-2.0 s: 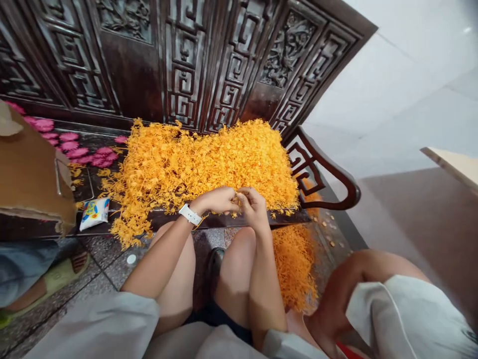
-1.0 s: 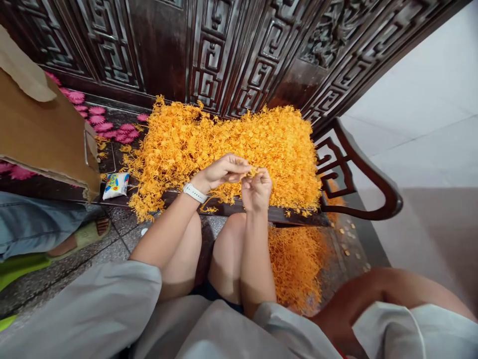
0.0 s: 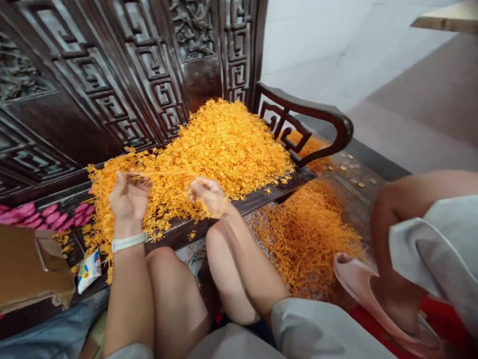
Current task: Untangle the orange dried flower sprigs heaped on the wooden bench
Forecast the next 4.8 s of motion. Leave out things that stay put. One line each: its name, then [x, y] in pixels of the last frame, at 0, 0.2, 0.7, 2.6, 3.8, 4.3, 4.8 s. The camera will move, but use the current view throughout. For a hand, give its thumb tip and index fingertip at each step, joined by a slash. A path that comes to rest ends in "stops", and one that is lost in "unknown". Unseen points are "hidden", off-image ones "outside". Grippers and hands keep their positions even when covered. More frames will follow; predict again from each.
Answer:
orange dried flower sprig: [166, 176] [284, 186] hidden hidden hidden hidden hidden
orange dried flower sprig: hidden hidden hidden hidden [150, 159] [144, 145] [136, 126]
left hand: [119, 169]/[132, 176] [162, 185]/[166, 194] unknown
right hand: [199, 184]/[192, 192] [258, 170]/[228, 165] [211, 179]/[198, 194] [149, 167]/[147, 171] [152, 156]/[152, 158] unknown

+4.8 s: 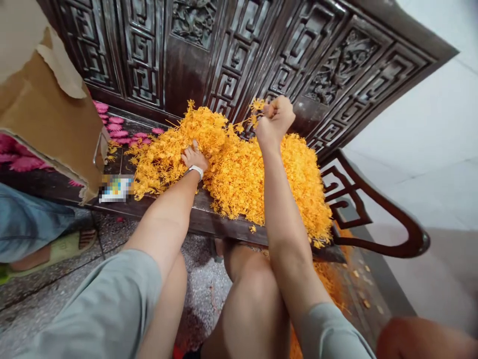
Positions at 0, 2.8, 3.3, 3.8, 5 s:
orange dried flower sprig: [252, 113] [240, 123] [240, 115] [224, 122] [255, 129]
left hand: [208, 155]/[195, 145] [241, 113]/[237, 117] [241, 107]/[242, 111] [223, 115]/[224, 115] unknown
right hand: [273, 104]/[264, 112] [245, 144]/[247, 159] [245, 154]/[251, 164] [265, 156]/[260, 152] [276, 153]/[272, 156]

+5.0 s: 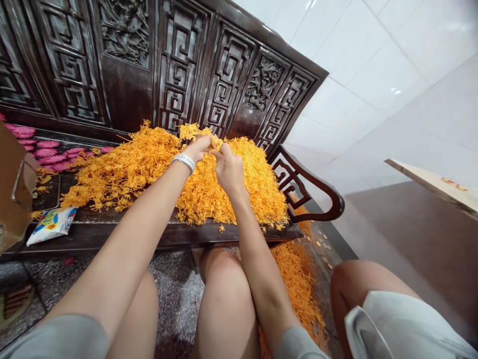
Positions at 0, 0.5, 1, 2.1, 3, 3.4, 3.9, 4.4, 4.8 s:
orange dried flower sprig: [198, 135] [198, 126] [199, 119] [185, 125] [192, 138] [214, 136] [214, 147] [200, 135] [230, 150]
right hand: [221, 154]/[218, 156] [222, 140]/[224, 157] [224, 147]/[226, 152] [244, 142]/[238, 144] [253, 165]/[228, 180] [212, 151]/[222, 155] [205, 162]/[217, 178] [241, 156]/[236, 161] [223, 153]/[221, 167]

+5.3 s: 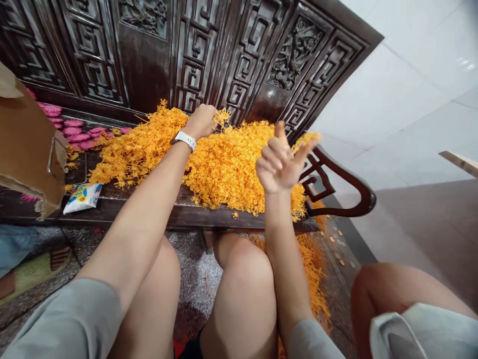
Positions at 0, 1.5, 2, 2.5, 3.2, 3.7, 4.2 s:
orange dried flower sprig: hidden [242, 119] [233, 123] [205, 88] [255, 137] [258, 137] hidden
right hand: [288, 141]/[259, 153] [253, 136]/[243, 148] [232, 149]/[238, 154] [217, 204]/[220, 194] [282, 135]/[252, 141] [266, 136]/[252, 142] [262, 134]/[259, 153]

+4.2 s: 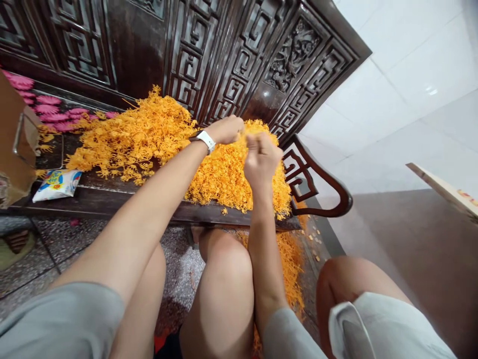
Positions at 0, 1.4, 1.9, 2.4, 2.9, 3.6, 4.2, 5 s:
orange dried flower sprig: hidden [248, 75] [258, 112] [260, 103] [292, 108] [231, 88] [246, 107] [244, 96]
right hand: [258, 130]/[254, 149] [263, 138]/[263, 139] [276, 139]/[273, 139] [269, 135]/[264, 143] [285, 133]/[271, 148] [262, 138]/[267, 138] [249, 138]/[244, 135] [222, 234]/[210, 239]

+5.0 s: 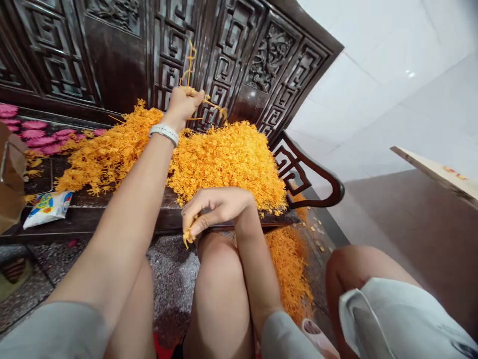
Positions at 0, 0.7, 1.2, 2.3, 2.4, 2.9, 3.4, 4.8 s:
orange dried flower sprig: [226, 101] [223, 92] [236, 115] [207, 106] [211, 107] [229, 139] [227, 141] [180, 108]
right hand: [211, 239]/[204, 245] [239, 143]/[231, 144] [236, 148]/[236, 148] [214, 154]/[219, 147] [212, 153]/[222, 142] [226, 150]/[230, 147] [230, 151]/[233, 147] [237, 149]/[248, 148]

